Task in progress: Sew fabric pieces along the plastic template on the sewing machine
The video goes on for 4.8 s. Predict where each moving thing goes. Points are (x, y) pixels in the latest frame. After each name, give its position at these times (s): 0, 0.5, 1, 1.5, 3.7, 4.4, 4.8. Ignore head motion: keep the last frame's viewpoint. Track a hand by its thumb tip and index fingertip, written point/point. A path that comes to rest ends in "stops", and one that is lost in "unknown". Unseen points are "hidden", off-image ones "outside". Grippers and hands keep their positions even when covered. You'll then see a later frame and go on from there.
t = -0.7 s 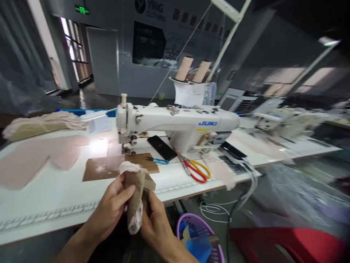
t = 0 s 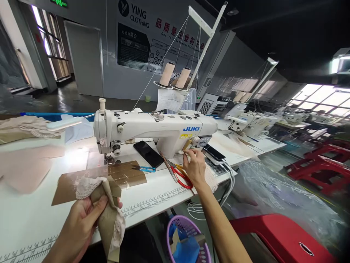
tan fabric bundle with pink lace: (107, 210) (108, 217) (101, 220) (96, 218) hidden (105, 242) (73, 234)
thin white tie cord: (185, 153) (164, 166) (137, 187) (124, 200) (97, 249) (94, 245) (76, 227)
left hand: (115, 194)/(117, 195) (112, 198)/(116, 194) (101, 204)/(104, 193) (96, 202)/(102, 186) (81, 255)/outside outside/(120, 236) (77, 222)/(82, 220)
right hand: (185, 154)/(182, 152) (161, 159)/(161, 157) (133, 187)/(130, 180) (127, 195)/(125, 190) unknown

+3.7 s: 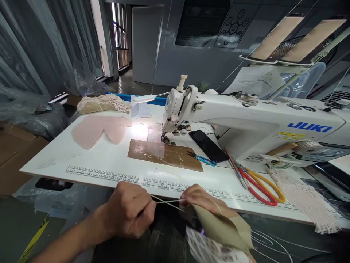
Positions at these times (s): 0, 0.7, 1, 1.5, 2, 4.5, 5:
tan fabric bundle with pink lace: hidden (174, 201) (150, 182) (175, 178) (328, 197) (283, 175) (283, 175)
thin white tie cord: (167, 202) (167, 198) (154, 178) (177, 191) (323, 194) hidden hidden
left hand: (156, 198)/(152, 215) (175, 206)/(188, 204) (159, 174)/(157, 175) (181, 194)/(185, 182) (145, 182)/(156, 165) (144, 181)/(154, 159) (150, 167)/(153, 145)

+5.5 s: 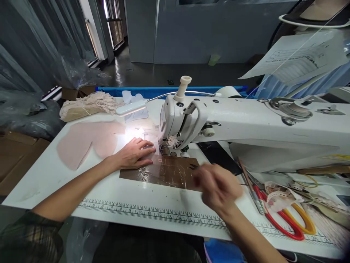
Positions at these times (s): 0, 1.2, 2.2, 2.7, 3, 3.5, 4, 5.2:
sheer pink mesh piece: (150, 148) (153, 157) (152, 160) (152, 157) (152, 153) (152, 151) (152, 146) (151, 136)
left hand: (152, 160)/(155, 150) (152, 169)/(151, 172) (149, 170)/(153, 175) (148, 174)/(152, 176) (148, 178)/(148, 176) (150, 178)/(154, 172) (152, 172)/(157, 163) (156, 163)/(158, 151)

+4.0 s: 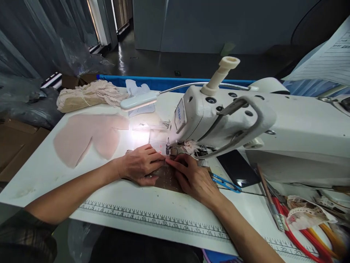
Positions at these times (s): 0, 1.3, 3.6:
sheer pink mesh piece: (159, 145) (157, 134) (156, 112)
left hand: (158, 175)/(163, 165) (162, 166)/(165, 152) (162, 108)/(163, 103)
right hand: (177, 169)/(166, 159) (182, 159)/(177, 160) (185, 158)/(177, 154)

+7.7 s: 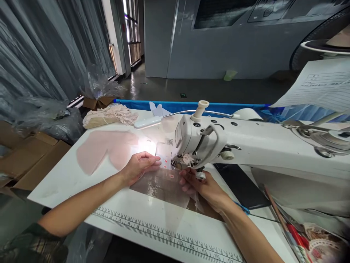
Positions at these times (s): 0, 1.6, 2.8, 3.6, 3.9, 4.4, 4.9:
sheer pink mesh piece: (167, 188) (173, 192) (160, 185) (159, 185) (159, 185) (167, 187) (163, 183)
left hand: (158, 158)/(155, 161) (159, 177)/(160, 174) (157, 171)/(152, 158) (158, 173)/(152, 157) (157, 170)/(151, 156) (172, 182)/(170, 175) (166, 174)/(170, 166)

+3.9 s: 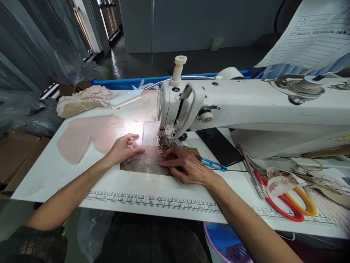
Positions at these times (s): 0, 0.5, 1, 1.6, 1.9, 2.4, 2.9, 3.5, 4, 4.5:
sheer pink mesh piece: (149, 161) (156, 161) (152, 158) (151, 158) (152, 155) (152, 144) (152, 138) (153, 149) stops
pink lace-trimmed fabric scrap: (282, 182) (282, 182) (282, 182) (282, 182) (282, 182) (282, 182) (282, 182) (282, 182) (284, 187) (311, 179)
left hand: (145, 148)/(139, 136) (160, 156)/(159, 151) (155, 150)/(158, 142) (157, 151)/(158, 142) (158, 152)/(157, 145) (155, 158)/(156, 152) (158, 150)/(156, 145) (176, 196)/(180, 194) unknown
right hand: (171, 166)/(157, 166) (171, 164)/(158, 164) (167, 159)/(158, 154) (170, 160)/(158, 154) (170, 160)/(158, 155) (169, 159)/(159, 153) (168, 159)/(159, 150) (179, 154)/(167, 149) outside/(334, 176) (349, 198)/(332, 195)

